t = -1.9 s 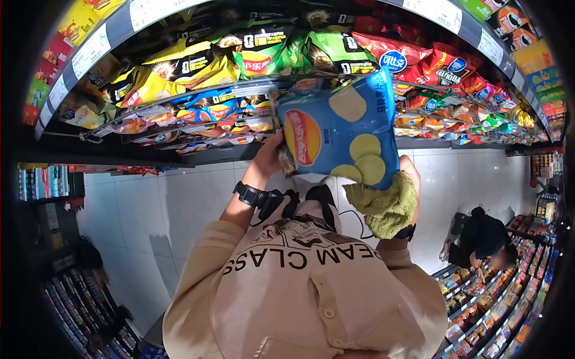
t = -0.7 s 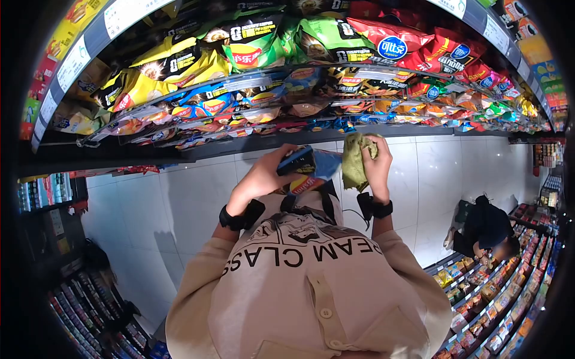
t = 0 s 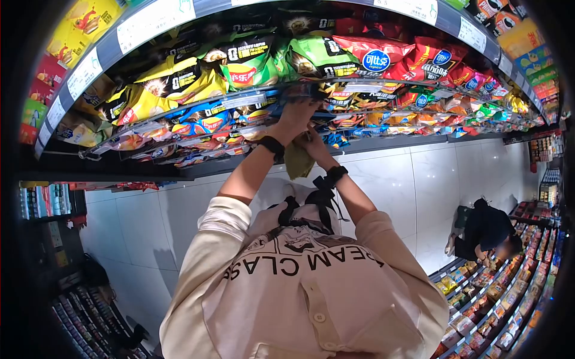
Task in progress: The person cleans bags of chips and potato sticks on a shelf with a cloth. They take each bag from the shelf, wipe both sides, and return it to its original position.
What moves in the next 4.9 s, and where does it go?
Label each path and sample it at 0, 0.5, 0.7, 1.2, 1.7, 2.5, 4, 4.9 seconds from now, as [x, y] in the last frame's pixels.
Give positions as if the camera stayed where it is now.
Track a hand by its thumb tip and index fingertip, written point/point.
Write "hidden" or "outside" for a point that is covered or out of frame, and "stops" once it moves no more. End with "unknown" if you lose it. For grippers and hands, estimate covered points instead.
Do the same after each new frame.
green cleaning cloth: [298, 159] [306, 144] [307, 140] [318, 131] [322, 129] [319, 162] [233, 167] [262, 200]
blue Lay's chip bag: [304, 94] [305, 98] [309, 96] [313, 95] [315, 100] [295, 100] hidden hidden
yellow and black Lay's chip bag: [184, 83] [184, 83] [184, 83] [184, 83] [184, 83] [184, 83] [162, 100] [239, 156]
left hand: [308, 117]/[321, 103] [302, 115]/[308, 92] [304, 108]/[310, 92] [301, 98]/[307, 81] [296, 113]/[300, 87] [248, 118]/[246, 108] [134, 122]/[126, 118] [214, 171]/[177, 122]
right hand: [296, 138]/[304, 124] [306, 128]/[322, 109] [308, 126]/[327, 103] [320, 119]/[326, 94] [327, 120]/[341, 95] [318, 137]/[323, 128] [230, 144]/[243, 117] [258, 176]/[254, 158]

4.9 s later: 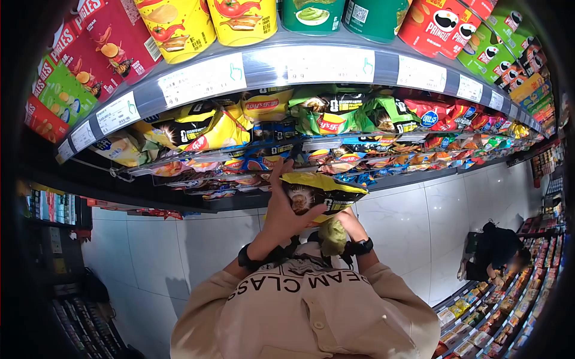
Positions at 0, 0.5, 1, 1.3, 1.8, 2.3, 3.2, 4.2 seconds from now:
green cleaning cloth: [332, 235] [343, 222] [305, 189] [287, 186] [296, 191] [313, 176] [307, 200] [355, 188]
yellow and black Lay's chip bag: [319, 196] [307, 195] [297, 168] [285, 165] [276, 172] [264, 166] [279, 161] [296, 199]
left hand: [324, 210]/[280, 160] [304, 226]/[294, 193] [307, 207]/[292, 183] [299, 212]/[287, 189] [290, 205]/[269, 181] [278, 197]/[254, 179] [279, 189]/[270, 175] [288, 219]/[291, 204]
right hand: [329, 214]/[324, 198] [352, 185]/[345, 187] [304, 204]/[315, 183] [290, 209]/[289, 185] [295, 206]/[295, 185] [310, 200]/[311, 176] [309, 210]/[311, 190] [345, 200]/[340, 181]

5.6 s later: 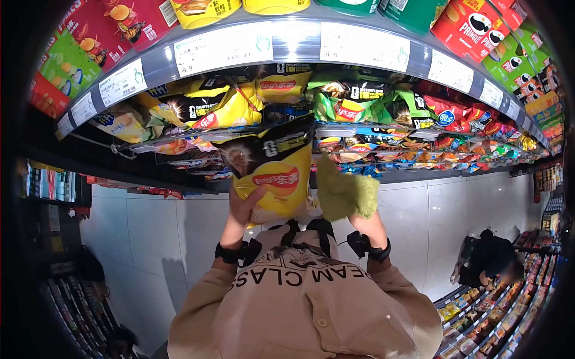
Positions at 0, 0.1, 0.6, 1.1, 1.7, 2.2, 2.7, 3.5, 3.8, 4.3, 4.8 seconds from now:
green cleaning cloth: [344, 192] [356, 175] [334, 177] [322, 140] [318, 128] [301, 142] [340, 161] [387, 168] [398, 168] [388, 167] [382, 181]
yellow and black Lay's chip bag: [271, 172] [289, 170] [276, 160] [274, 97] [280, 90] [280, 95] [283, 96] [311, 97] stops
green and black Lay's chip bag: [350, 101] [350, 101] [350, 101] [350, 101] [350, 101] [350, 101] [350, 101] [367, 104] [390, 101] [403, 125] [376, 213]
left hand: [263, 189]/[255, 170] [280, 188]/[266, 164] [274, 183]/[259, 161] [255, 116]/[253, 101] [263, 105]/[253, 94] [260, 114]/[230, 93] [300, 109]/[288, 81] [354, 87]/[364, 74] [382, 81]/[391, 72] [394, 104]/[393, 109] [375, 193]/[372, 192]
right hand: [342, 205]/[341, 180] [342, 191]/[346, 165] [325, 185]/[328, 161] [302, 155]/[310, 135] [304, 142]/[312, 118] [289, 157]/[300, 127] [327, 172]/[330, 154] [385, 165]/[389, 154] [398, 164]/[399, 156] [386, 168]/[388, 157] [389, 200]/[381, 182]

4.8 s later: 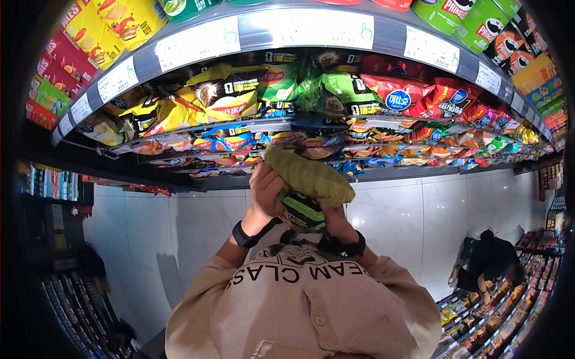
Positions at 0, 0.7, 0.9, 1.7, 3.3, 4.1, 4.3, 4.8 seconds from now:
green cleaning cloth: [310, 176] [317, 193] [318, 214] [318, 169] [321, 183] [331, 141] [327, 143] [304, 164]
green and black Lay's chip bag: [303, 211] [287, 210] [282, 199] [272, 175] [263, 171] [270, 188] [262, 187] [247, 192]
left hand: [289, 188]/[282, 187] [271, 181]/[268, 180] [258, 174]/[260, 173] [237, 152]/[242, 158] [220, 162]/[241, 153] [227, 208]/[231, 190] [211, 204]/[224, 185] [201, 197]/[218, 176]
right hand: [317, 197]/[312, 178] [305, 211]/[303, 191] [306, 213]/[300, 191] [311, 188]/[309, 182] [300, 197]/[302, 178] [321, 166]/[319, 155] [312, 174]/[313, 157] [290, 197]/[288, 176]

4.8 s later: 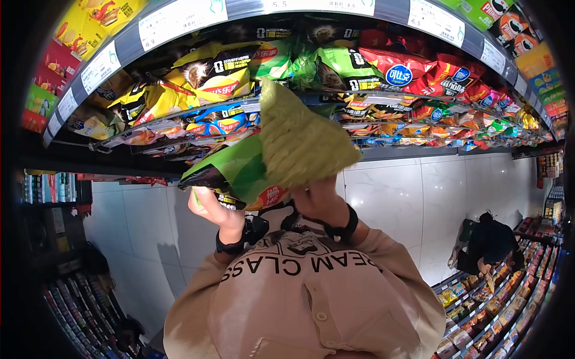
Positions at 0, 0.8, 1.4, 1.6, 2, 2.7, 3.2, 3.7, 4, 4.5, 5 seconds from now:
green cleaning cloth: [301, 141] [280, 194] [291, 196] [329, 169] [331, 165] [330, 144] [313, 153] [280, 91] [281, 80] [293, 81] [276, 71]
yellow and black Lay's chip bag: [217, 74] [217, 74] [217, 74] [217, 74] [217, 74] [217, 74] [211, 77] [192, 89] [203, 83] [204, 84] [195, 80]
green and black Lay's chip bag: [241, 175] [266, 128] [251, 132] [251, 150] [288, 173] [300, 180] [289, 87] [233, 63] [236, 69] [248, 73] [234, 63]
left hand: [191, 183]/[209, 159] [211, 151]/[232, 136] [198, 153]/[214, 138] [190, 151]/[206, 138] [286, 176]/[263, 177] [288, 162]/[267, 146] [193, 68]/[183, 58] [151, 81]/[155, 80] [171, 80]/[172, 67] [168, 73]/[160, 65] [235, 58]/[230, 47]
right hand: [288, 177]/[285, 155] [281, 191]/[279, 190] [288, 190]/[284, 179] [324, 171]/[326, 157] [325, 181]/[342, 147] [325, 180]/[324, 161] [346, 93]/[347, 79] [279, 42]/[284, 35] [271, 39]/[274, 31] [270, 52]/[280, 38] [284, 77]/[292, 66]

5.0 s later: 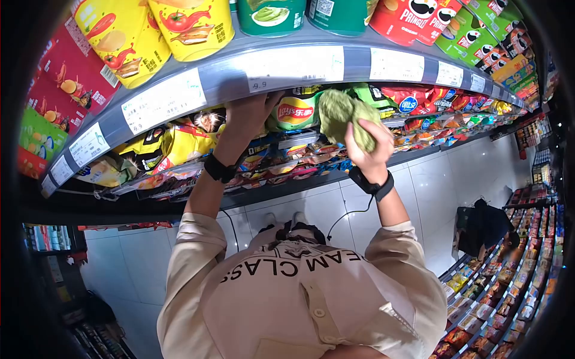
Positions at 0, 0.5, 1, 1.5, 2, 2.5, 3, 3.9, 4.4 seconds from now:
green cleaning cloth: [346, 118] [389, 130] [398, 123] [403, 125] [405, 120] [406, 117] [407, 119] [395, 110] [395, 139]
light green and black Lay's chip bag: [373, 99] [373, 99] [364, 101] [363, 104] [367, 105] [365, 108] [364, 107] [359, 99] [352, 102]
left hand: [278, 99]/[269, 87] [317, 93]/[302, 83] [346, 107]/[346, 86] [341, 109]/[337, 105] [351, 107]/[345, 102] [348, 102]/[344, 99] [348, 102]/[344, 101] [364, 114]/[377, 84] [358, 118]/[368, 89]
right hand: [350, 123]/[363, 116] [389, 116]/[400, 101] [396, 107]/[400, 105] [418, 99]/[416, 103] [404, 109]/[400, 97] [403, 104]/[399, 95] [394, 100]/[395, 94] [401, 90]/[404, 88] [371, 115]/[378, 98]

